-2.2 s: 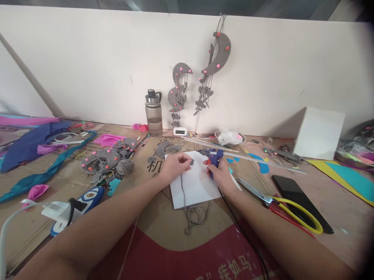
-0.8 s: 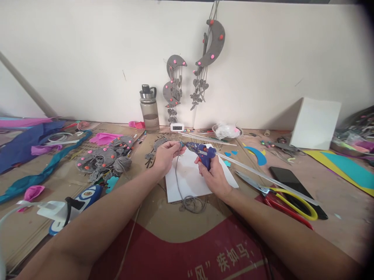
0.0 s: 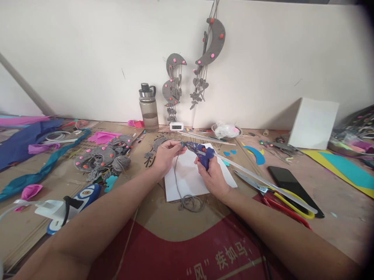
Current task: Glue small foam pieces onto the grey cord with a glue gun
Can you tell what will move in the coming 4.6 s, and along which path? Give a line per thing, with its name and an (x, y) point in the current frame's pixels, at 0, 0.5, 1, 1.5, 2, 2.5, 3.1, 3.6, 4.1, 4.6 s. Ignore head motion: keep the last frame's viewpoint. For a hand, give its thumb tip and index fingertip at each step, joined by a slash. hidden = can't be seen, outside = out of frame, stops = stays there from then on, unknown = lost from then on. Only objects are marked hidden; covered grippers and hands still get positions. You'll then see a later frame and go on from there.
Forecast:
small blue foam piece: (182, 145) (182, 145) (181, 145) (178, 143) (179, 141) (184, 143) (188, 145) stops
left hand: (184, 144)/(180, 145) (184, 144)/(180, 145) (183, 144)/(180, 145) (180, 142)/(176, 143) (181, 141)/(177, 141) (183, 142)/(184, 141) (188, 143)/(187, 143) (189, 144)/(188, 145) (188, 146)/(189, 147) (189, 148)/(192, 148)
right hand: (199, 162)/(199, 159) (199, 162)/(199, 158) (198, 163)/(199, 158) (200, 158)/(201, 155) (203, 157)/(209, 164) (185, 148)/(192, 144) (193, 144)/(192, 146) (192, 144)/(193, 147) (193, 144)/(191, 146) (194, 146)/(192, 149)

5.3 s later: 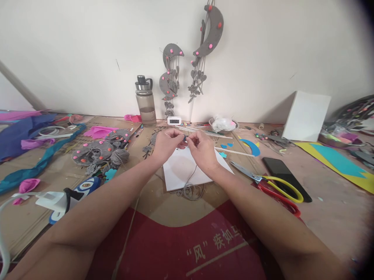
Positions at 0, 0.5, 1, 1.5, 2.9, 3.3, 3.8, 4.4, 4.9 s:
blue hot glue gun: hidden hidden hidden hidden (200, 152) (200, 152) (200, 152) (204, 141) (196, 129)
grey yarn cord: (187, 183) (187, 183) (187, 183) (187, 182) (203, 166) (215, 161) (188, 196) (185, 193) (185, 192)
small blue foam piece: (185, 139) (187, 139) (188, 138) (186, 138) (168, 130) (167, 130) (169, 130) (178, 141) (169, 130)
left hand: (184, 137)/(184, 138) (187, 138)/(186, 139) (189, 138)/(188, 139) (186, 135)/(183, 137) (167, 127)/(165, 129) (168, 128)/(165, 130) (169, 127)/(167, 129) (178, 136)/(176, 139) (168, 128)/(167, 132)
right hand: (189, 139)/(189, 142) (189, 137)/(191, 141) (190, 137)/(190, 137) (189, 139)/(188, 136) (188, 132)/(185, 136) (208, 124)/(200, 126) (198, 146)/(200, 157) (206, 149)/(209, 147) (192, 140)/(192, 134)

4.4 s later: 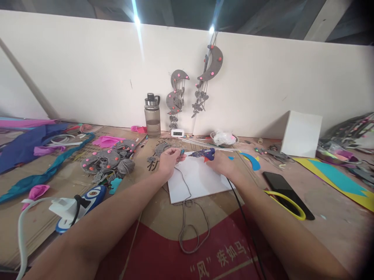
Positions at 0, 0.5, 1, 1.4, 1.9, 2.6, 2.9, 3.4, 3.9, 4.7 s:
blue hot glue gun: (207, 154) (201, 143) (197, 146) stops
small blue foam piece: (182, 152) (174, 142) (176, 142) stops
left hand: (182, 148)/(180, 151) (174, 140)/(172, 144) (176, 140)/(173, 143) stops
right hand: (208, 162)/(211, 159) (196, 153)/(196, 147) (192, 156)/(193, 153) stops

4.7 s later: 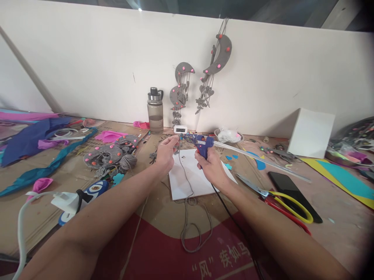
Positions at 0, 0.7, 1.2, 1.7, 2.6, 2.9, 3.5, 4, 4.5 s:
blue hot glue gun: (203, 144) (209, 147) (202, 153) hidden hidden hidden hidden hidden hidden
small blue foam piece: (181, 138) (177, 136) (187, 139) (195, 143) (196, 147) (197, 148) (198, 149) (197, 152) (194, 150)
left hand: (180, 136)/(178, 139) (177, 135)/(175, 138) (186, 138)/(185, 140) (193, 142)/(192, 144) (197, 145)/(194, 147) (197, 146)/(196, 149) (199, 148)/(198, 146) (192, 153)/(196, 155) (189, 151)/(190, 150)
right hand: (196, 154)/(198, 150) (207, 153)/(207, 157) (200, 148)/(205, 150) (196, 147)/(199, 147) (200, 146)/(202, 149) (200, 146)/(202, 146) (202, 148)/(200, 149) (200, 153)/(197, 153) (198, 152)/(197, 146)

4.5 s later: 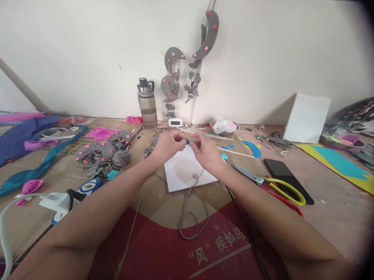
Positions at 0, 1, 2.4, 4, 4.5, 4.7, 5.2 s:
blue hot glue gun: hidden hidden (205, 141) (199, 144) stops
small blue foam piece: (188, 142) (182, 137) (177, 140) stops
left hand: (183, 143)/(184, 142) (181, 135)/(180, 136) (177, 138)/(174, 139) (175, 138)/(172, 139) (176, 137)/(174, 140) stops
right hand: (193, 143)/(191, 138) (193, 143)/(190, 144) (205, 149)/(207, 150) (194, 153)/(196, 146) stops

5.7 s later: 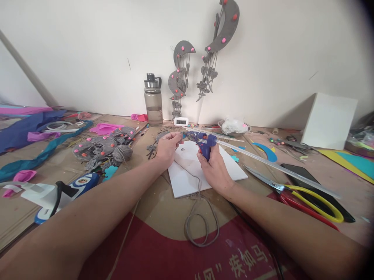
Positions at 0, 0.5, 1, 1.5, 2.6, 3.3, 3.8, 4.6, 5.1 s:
small blue foam piece: (183, 135) (182, 135) (182, 134) (181, 132) (202, 141) (204, 142) (205, 144) (201, 146) (203, 147)
left hand: (183, 135)/(181, 138) (183, 134)/(181, 136) (182, 134)/(180, 136) (181, 131)/(178, 132) (200, 139)/(197, 141) (205, 142)/(201, 142) (202, 140)/(203, 138) (202, 145)/(200, 145) (203, 142)/(204, 143)
right hand: (200, 153)/(202, 145) (201, 153)/(203, 144) (201, 152)/(203, 144) (209, 150)/(213, 154) (205, 141)/(207, 144) (208, 140)/(207, 141) (209, 142)/(208, 145) (205, 146)/(202, 143) (207, 146)/(206, 148)

